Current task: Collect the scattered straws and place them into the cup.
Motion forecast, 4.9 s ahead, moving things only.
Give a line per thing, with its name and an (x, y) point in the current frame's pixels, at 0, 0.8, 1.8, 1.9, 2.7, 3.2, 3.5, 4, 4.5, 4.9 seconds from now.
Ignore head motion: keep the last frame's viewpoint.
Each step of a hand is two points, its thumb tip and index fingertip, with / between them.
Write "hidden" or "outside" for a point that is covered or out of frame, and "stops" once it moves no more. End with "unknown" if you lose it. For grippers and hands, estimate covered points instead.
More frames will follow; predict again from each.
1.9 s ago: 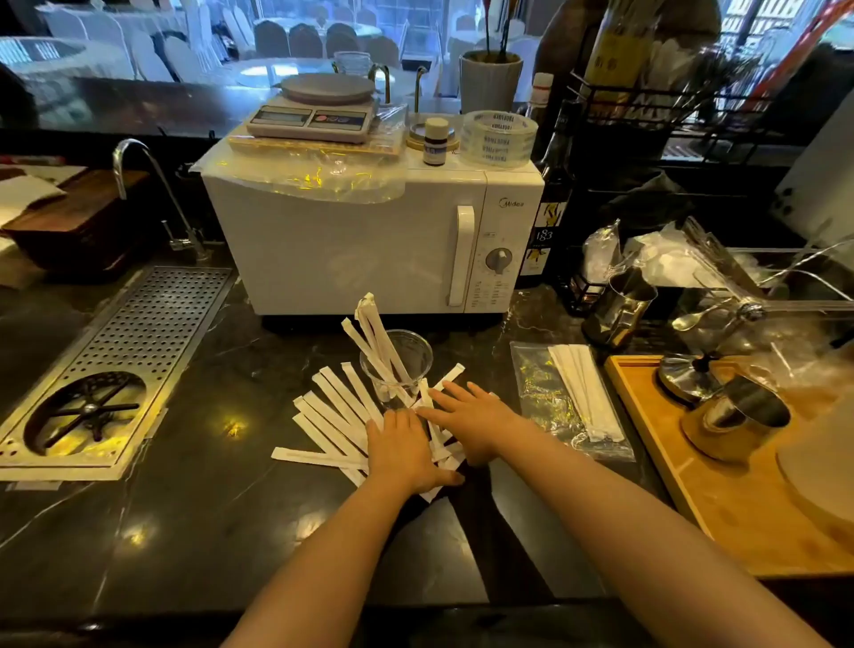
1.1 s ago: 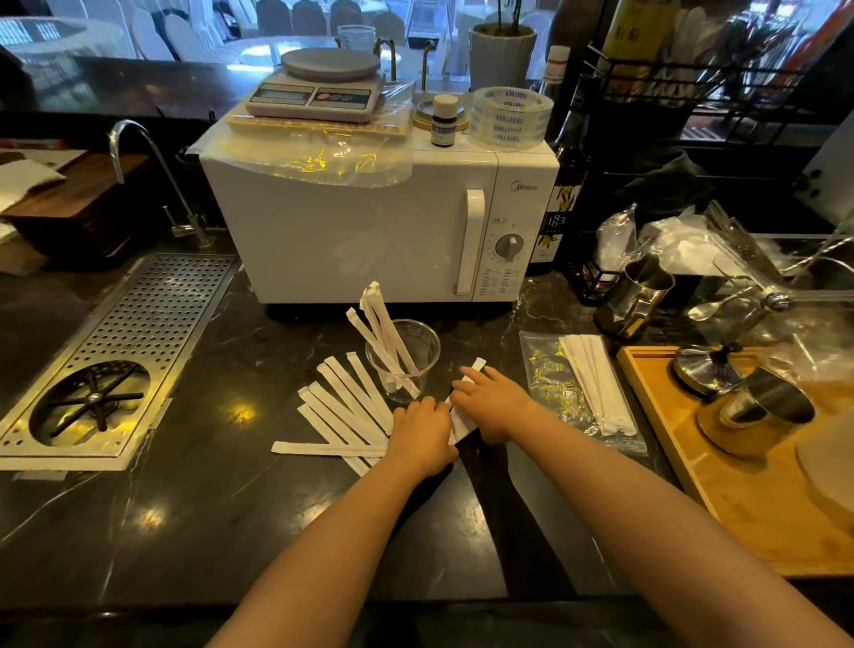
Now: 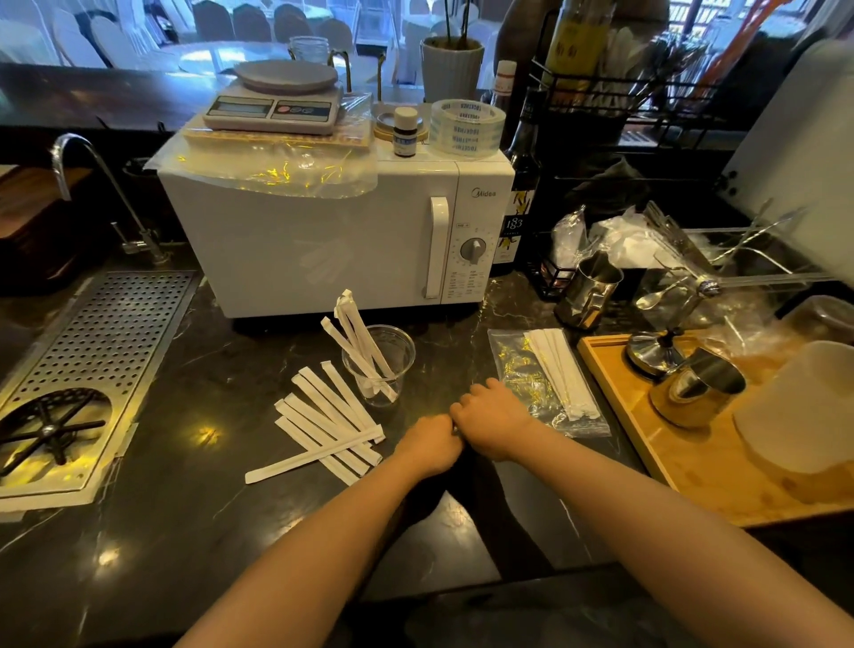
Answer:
bunch of paper-wrapped straws: (408, 417) (339, 409) (231, 440) (233, 438) (226, 434) (235, 422) (238, 421) (249, 400) (264, 375) (293, 370)
bunch of paper-wrapped straws: (328, 424) (328, 424) (326, 427) (326, 427) (338, 427) (336, 413) (337, 412) (324, 394) (309, 391) (307, 381)
left hand: (457, 434)/(453, 448) (352, 406)/(367, 429) (252, 427)/(262, 438) (253, 429)/(263, 439) (251, 422)/(256, 437) (261, 415)/(264, 429) (262, 413)/(266, 425) (281, 381)/(276, 406) (311, 363)/(313, 361) (323, 365)/(332, 357)
right hand: (461, 415)/(462, 404) (371, 427)/(325, 377) (305, 467)/(332, 375) (305, 464)/(333, 373) (320, 452)/(336, 402) (344, 427)/(346, 414) (343, 428)/(349, 414) (320, 413)/(302, 412) (286, 409)/(263, 387) (292, 404)/(286, 377)

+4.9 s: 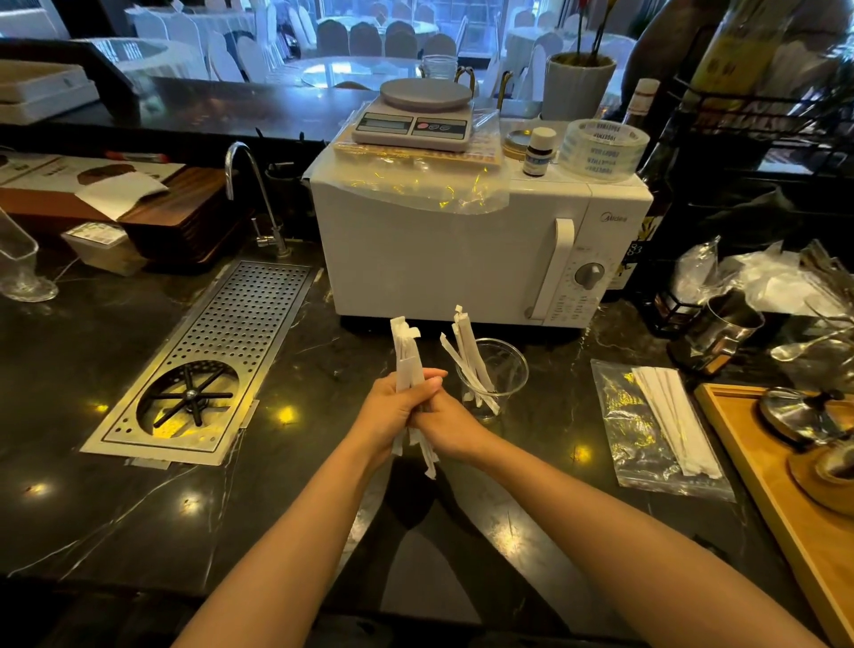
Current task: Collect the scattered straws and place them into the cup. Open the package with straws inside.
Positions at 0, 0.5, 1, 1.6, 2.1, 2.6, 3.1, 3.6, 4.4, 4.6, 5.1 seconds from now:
bunch of paper-wrapped straws: (407, 377) (379, 365) (405, 368) (400, 379) (449, 296) (515, 313) (510, 353) (500, 359) (534, 352) stops
bunch of paper-wrapped straws: (414, 387) (382, 369) (407, 372) (401, 383) (445, 302) (509, 319) (502, 358) (493, 364) (468, 344) stops
left hand: (436, 376)/(448, 370) (403, 358)/(414, 361) (413, 379)/(425, 372) (412, 397)/(424, 386) (457, 313)/(469, 295) (523, 317)/(524, 297) (507, 318)/(504, 297) (479, 342)/(479, 319) (522, 323)/(508, 273) (567, 335)/(560, 279) (652, 428)/(640, 376)
right hand: (402, 409)/(395, 381) (380, 399)/(407, 337) (377, 382)/(389, 372) (378, 390)/(382, 370) (417, 288)/(413, 288) (491, 297)/(484, 292) (499, 314)/(495, 307) (495, 319)/(476, 311) (521, 323)/(542, 270) (564, 333)/(596, 279) (680, 422)/(723, 389)

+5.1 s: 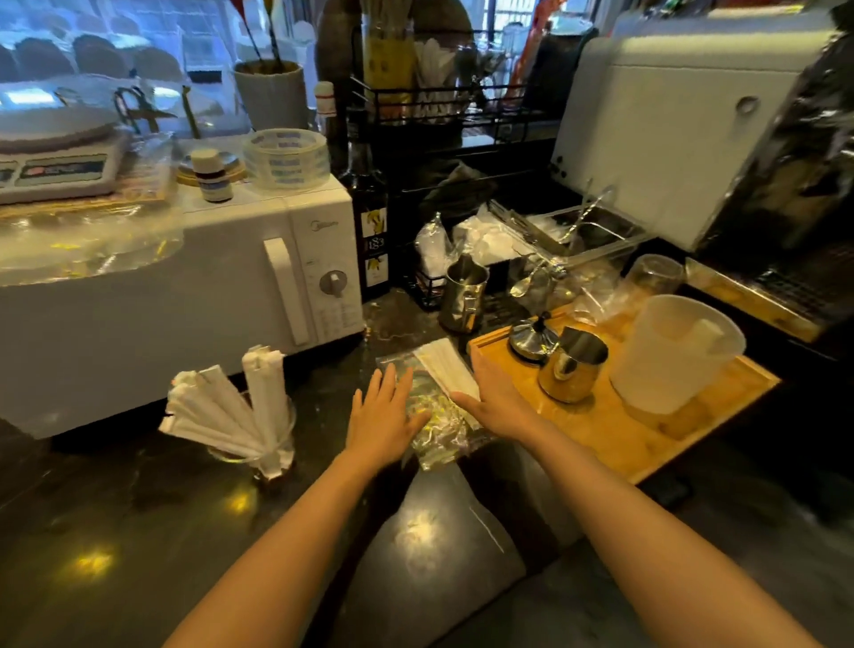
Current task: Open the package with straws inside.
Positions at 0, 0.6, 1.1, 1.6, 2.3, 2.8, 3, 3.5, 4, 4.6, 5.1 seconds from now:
clear plastic zip bag: (432, 401) (438, 395) (437, 400) (426, 388) (416, 383) (403, 380) (397, 385) (390, 409) (399, 425) (397, 421) (376, 402)
small bundle of white wrapped straws: (450, 377) (454, 383) (457, 391) (445, 374) hidden hidden hidden (398, 429) (406, 437) (405, 413) (370, 413)
left hand: (429, 407)/(408, 362) (466, 455)/(450, 418) (448, 448)/(442, 437) (433, 426)/(430, 421) (421, 354)/(425, 366) (408, 332)/(411, 345) (396, 338)/(403, 352) (393, 334)/(395, 375) (401, 345)/(404, 375) (347, 362)/(342, 380) (384, 319)/(370, 339)
right hand: (445, 393)/(471, 346) (471, 417)/(496, 392) (463, 428)/(476, 424) (453, 400)/(448, 399) (418, 340)/(415, 359) (402, 325)/(397, 345) (398, 330)/(392, 354) (385, 342)/(388, 372) (401, 355)/(397, 374) (455, 356)/(462, 381) (462, 357)/(440, 399)

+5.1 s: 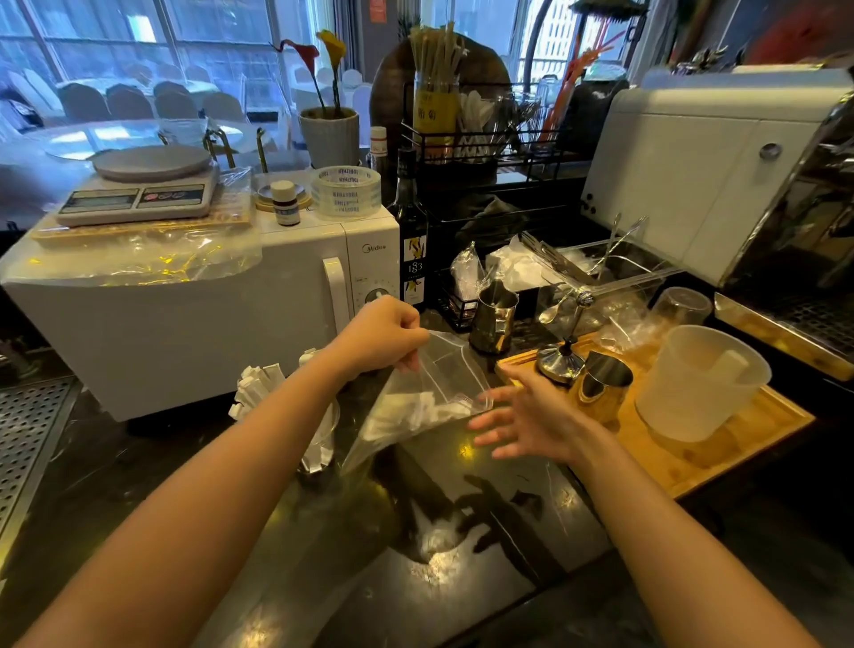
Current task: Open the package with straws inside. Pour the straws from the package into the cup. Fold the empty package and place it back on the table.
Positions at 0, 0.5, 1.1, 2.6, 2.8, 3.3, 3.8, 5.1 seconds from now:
clear plastic zip bag: (418, 397) (478, 441) (418, 359) (270, 345) (268, 337) (278, 246) (362, 245) (444, 408)
small bundle of white wrapped straws: (407, 414) (473, 448) (424, 344) (296, 398) (304, 400) stops
left hand: (426, 329)/(415, 344) (513, 398)/(497, 402) (386, 324)/(404, 332) (259, 340)/(263, 303) (250, 323)/(260, 296) (247, 230)/(266, 213) (334, 217)/(347, 218) (420, 436)/(422, 408)
right hand: (493, 367)/(471, 404) (485, 397)/(472, 382) (407, 299)/(389, 312) (270, 322)/(255, 290) (273, 313)/(259, 278) (299, 247)/(296, 217) (418, 251)/(402, 255) (486, 410)/(484, 397)

